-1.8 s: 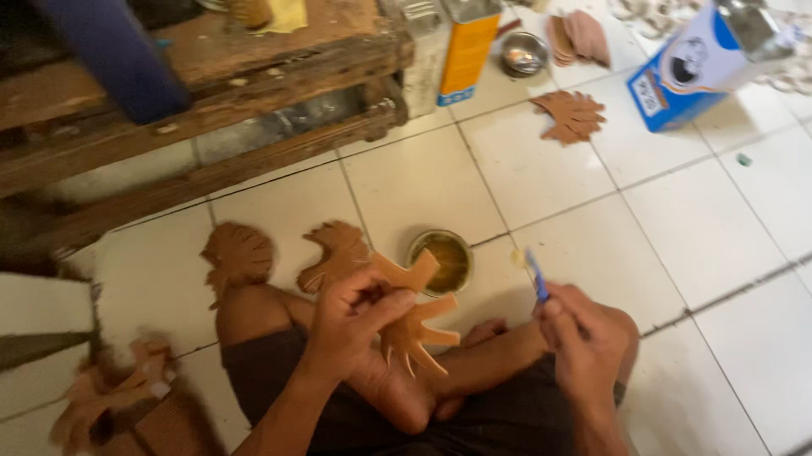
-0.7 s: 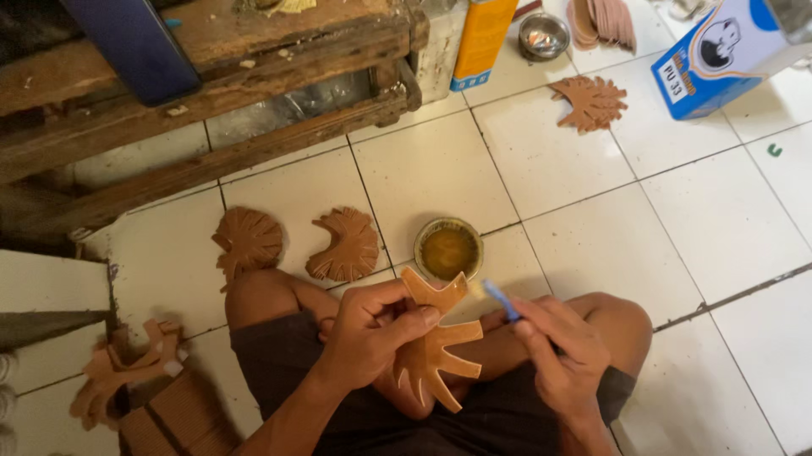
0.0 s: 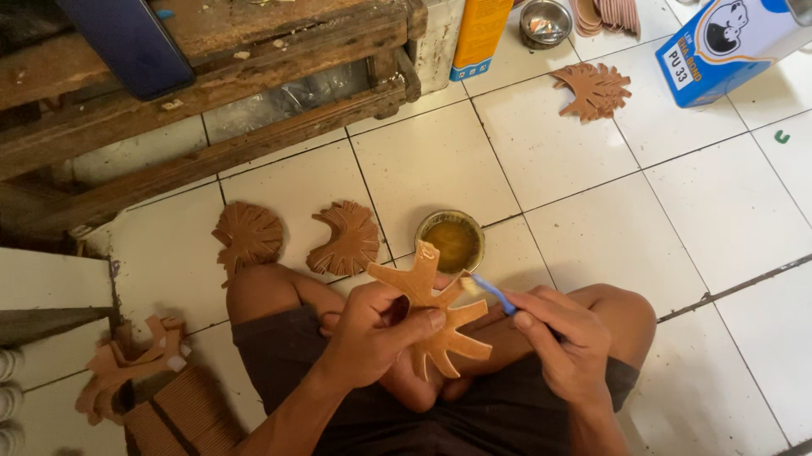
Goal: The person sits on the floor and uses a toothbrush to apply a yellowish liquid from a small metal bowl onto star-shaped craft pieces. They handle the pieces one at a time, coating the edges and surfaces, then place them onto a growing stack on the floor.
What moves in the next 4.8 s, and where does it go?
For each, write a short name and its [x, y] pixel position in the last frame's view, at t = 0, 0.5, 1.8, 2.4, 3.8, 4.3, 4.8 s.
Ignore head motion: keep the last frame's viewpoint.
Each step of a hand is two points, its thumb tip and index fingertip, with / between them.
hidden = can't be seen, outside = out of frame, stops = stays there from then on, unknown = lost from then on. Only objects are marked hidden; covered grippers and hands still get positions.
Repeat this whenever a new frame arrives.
blue toothbrush: [497, 295] [519, 251] [502, 279] [592, 269] [505, 276] [488, 278] [504, 283]
tan star-shaped leather piece: [431, 314] [409, 296] [415, 293] [398, 291] [406, 283] [391, 262] [391, 262]
left hand: [435, 317]/[448, 289] [420, 324]/[427, 289] [437, 307]/[448, 283] [423, 308]/[425, 303] [434, 280]/[435, 267] [413, 268]/[419, 258] [414, 268]/[418, 256]
right hand: [519, 312]/[511, 293] [531, 274]/[523, 260] [517, 299]/[510, 281] [597, 273]/[585, 266] [492, 297]/[488, 289] [498, 300]/[493, 278] [511, 303]/[506, 285]

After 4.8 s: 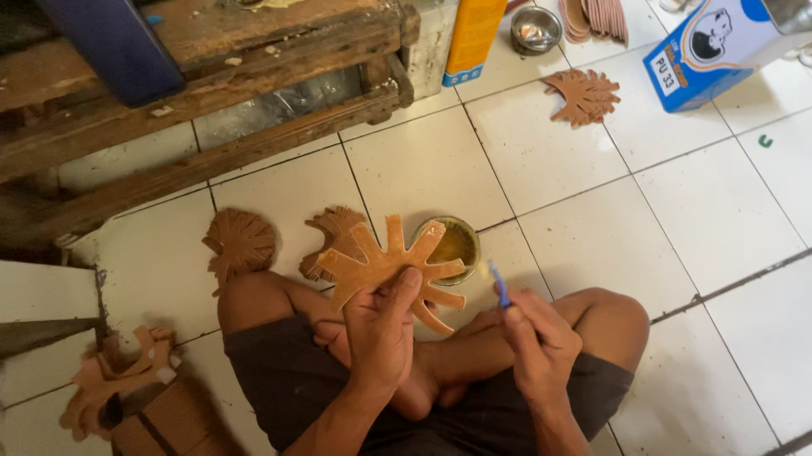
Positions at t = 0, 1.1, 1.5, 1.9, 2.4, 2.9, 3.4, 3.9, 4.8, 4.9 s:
blue toothbrush: [500, 288] [493, 275] [493, 280] [584, 258] [472, 269] [483, 282] [492, 278] [587, 247] [573, 231] [567, 228]
tan star-shaped leather piece: [387, 269] [379, 254] [384, 257] [370, 245] [376, 240] [381, 239] [389, 234] [403, 224] [536, 137] [541, 123]
left hand: [410, 275]/[414, 262] [400, 262]/[407, 254] [402, 262]/[408, 250] [402, 260]/[412, 256] [411, 254]/[419, 252] [419, 253]/[426, 252] [420, 255]/[427, 251] [413, 249]/[419, 262] [504, 154]/[506, 158] [512, 138]/[514, 143]
right hand: [508, 308]/[502, 290] [502, 304]/[498, 285] [483, 301]/[480, 289] [586, 274]/[572, 253] [483, 291]/[478, 270] [498, 299]/[495, 282] [509, 301]/[505, 286] [596, 256]/[581, 244] [582, 232]/[568, 224] [577, 232]/[561, 226]

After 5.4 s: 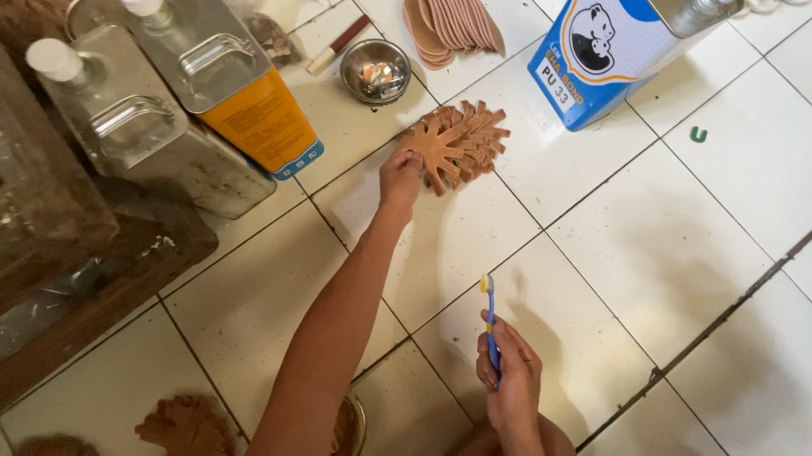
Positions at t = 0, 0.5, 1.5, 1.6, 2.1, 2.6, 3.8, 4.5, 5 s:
blue toothbrush: [491, 323] [485, 325] [476, 326] [477, 325] [435, 323] [382, 347] [384, 350] [369, 382] [511, 395]
tan star-shaped leather piece: hidden hidden hidden hidden hidden hidden [102, 425] [74, 447] outside
stack of brown leather cutouts: [53, 447] [53, 447] [53, 447] [53, 447] [53, 447] [53, 447] outside outside outside
left hand: [419, 152]/[425, 159] [420, 154]/[425, 162] [417, 156]/[423, 161] [417, 159]/[420, 162] [262, 327]/[261, 313] [193, 396]/[190, 388] [108, 412]/[95, 407] [66, 448]/[61, 445] outside
right hand: [501, 327]/[483, 315] [495, 329]/[476, 317] [488, 330]/[469, 319] [489, 329]/[470, 318] [444, 327]/[431, 320] [395, 361]/[391, 345] [403, 368]/[402, 349] [378, 391]/[376, 375] [538, 431]/[528, 400]

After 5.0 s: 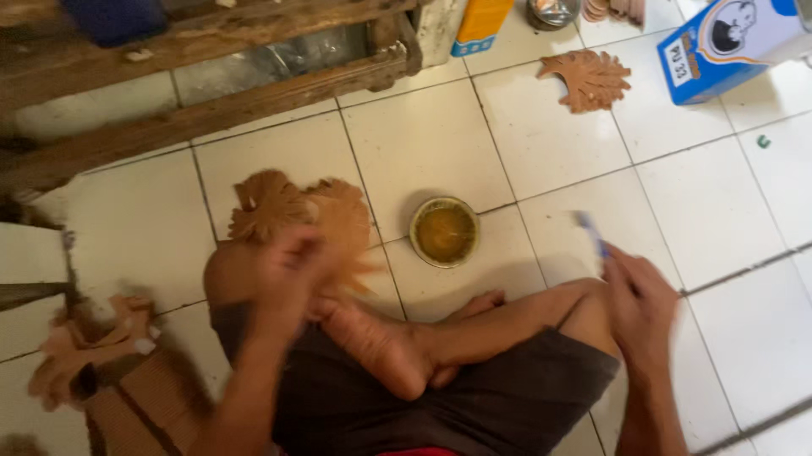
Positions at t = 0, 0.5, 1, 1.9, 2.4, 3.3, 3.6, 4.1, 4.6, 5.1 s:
blue toothbrush: [596, 241] [494, 285] [501, 297] [536, 246] [494, 277] [566, 277] [492, 289] [500, 293] [498, 285] [494, 279]
tan star-shaped leather piece: [336, 257] [429, 336] [430, 350] [388, 290] [436, 315] [419, 303] [431, 315] [428, 318] [413, 296] [412, 296]
left hand: [331, 250]/[330, 243] [440, 309]/[456, 276] [439, 319]/[457, 286] [370, 278]/[380, 260] [443, 308]/[455, 275] [439, 303]/[450, 278] [442, 316]/[454, 282] [439, 318]/[455, 286] [420, 295]/[427, 266] [416, 295]/[433, 267]
right hand: [610, 265]/[608, 245] [512, 300]/[509, 280] [521, 311]/[517, 292] [550, 266]/[549, 251] [510, 298]/[505, 280] [580, 292]/[575, 276] [512, 308]/[505, 290] [518, 307]/[510, 289] [517, 308]/[511, 291] [512, 302]/[505, 282]

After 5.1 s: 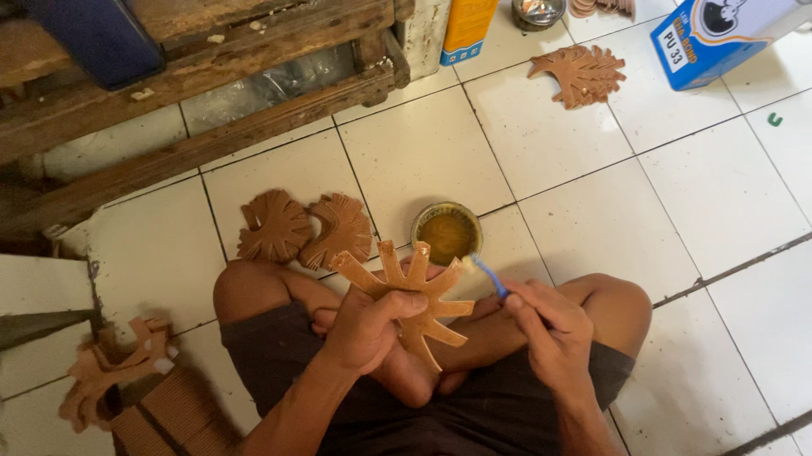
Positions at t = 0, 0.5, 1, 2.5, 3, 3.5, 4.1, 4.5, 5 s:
blue toothbrush: [492, 279] [467, 240] [564, 237] [515, 275] [536, 252] [507, 261] [497, 270] [492, 263] [557, 226]
tan star-shaped leather piece: [411, 300] [384, 287] [343, 255] [408, 248] [404, 247] [363, 222] [375, 224] [386, 222] [452, 194]
left hand: [415, 300]/[431, 271] [400, 299]/[405, 276] [389, 275]/[387, 246] [430, 263]/[427, 237] [426, 257]/[424, 236] [407, 247]/[400, 210] [412, 251]/[410, 222] [412, 253]/[415, 235] [444, 214]/[452, 229]
right hand: [512, 301]/[504, 281] [479, 252]/[476, 241] [578, 258]/[579, 250] [529, 295]/[519, 279] [533, 285]/[520, 268] [521, 281]/[513, 263] [508, 288]/[505, 272] [511, 288]/[503, 272] [565, 235]/[553, 223]

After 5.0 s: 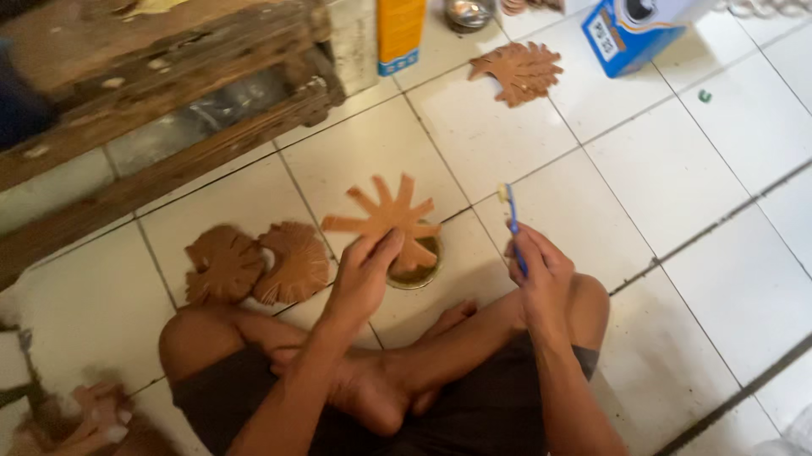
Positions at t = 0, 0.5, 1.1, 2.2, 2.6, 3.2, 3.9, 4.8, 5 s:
blue toothbrush: [514, 228] [532, 199] [527, 211] [508, 216] [503, 217] [501, 214] [431, 229] [433, 242] [437, 240]
tan star-shaped leather piece: [390, 223] [450, 149] [490, 80] [491, 76] [491, 78] [504, 78] stops
tan star-shaped leather piece: hidden hidden hidden hidden hidden hidden [303, 255] [346, 278] [366, 290]
left hand: [398, 232]/[410, 245] [429, 168]/[424, 172] [467, 96]/[469, 107] [463, 98]/[467, 106] [463, 101]/[468, 110] [459, 104]/[455, 100] [318, 245]/[312, 241] [348, 277]/[351, 273] [358, 285]/[362, 280]
right hand: [522, 236]/[510, 225] [539, 203]/[526, 197] [536, 212]/[521, 207] [516, 218]/[502, 213] [512, 219]/[498, 215] [509, 218]/[497, 212] [449, 240]/[442, 232] [446, 252]/[442, 241] [449, 249]/[445, 238]

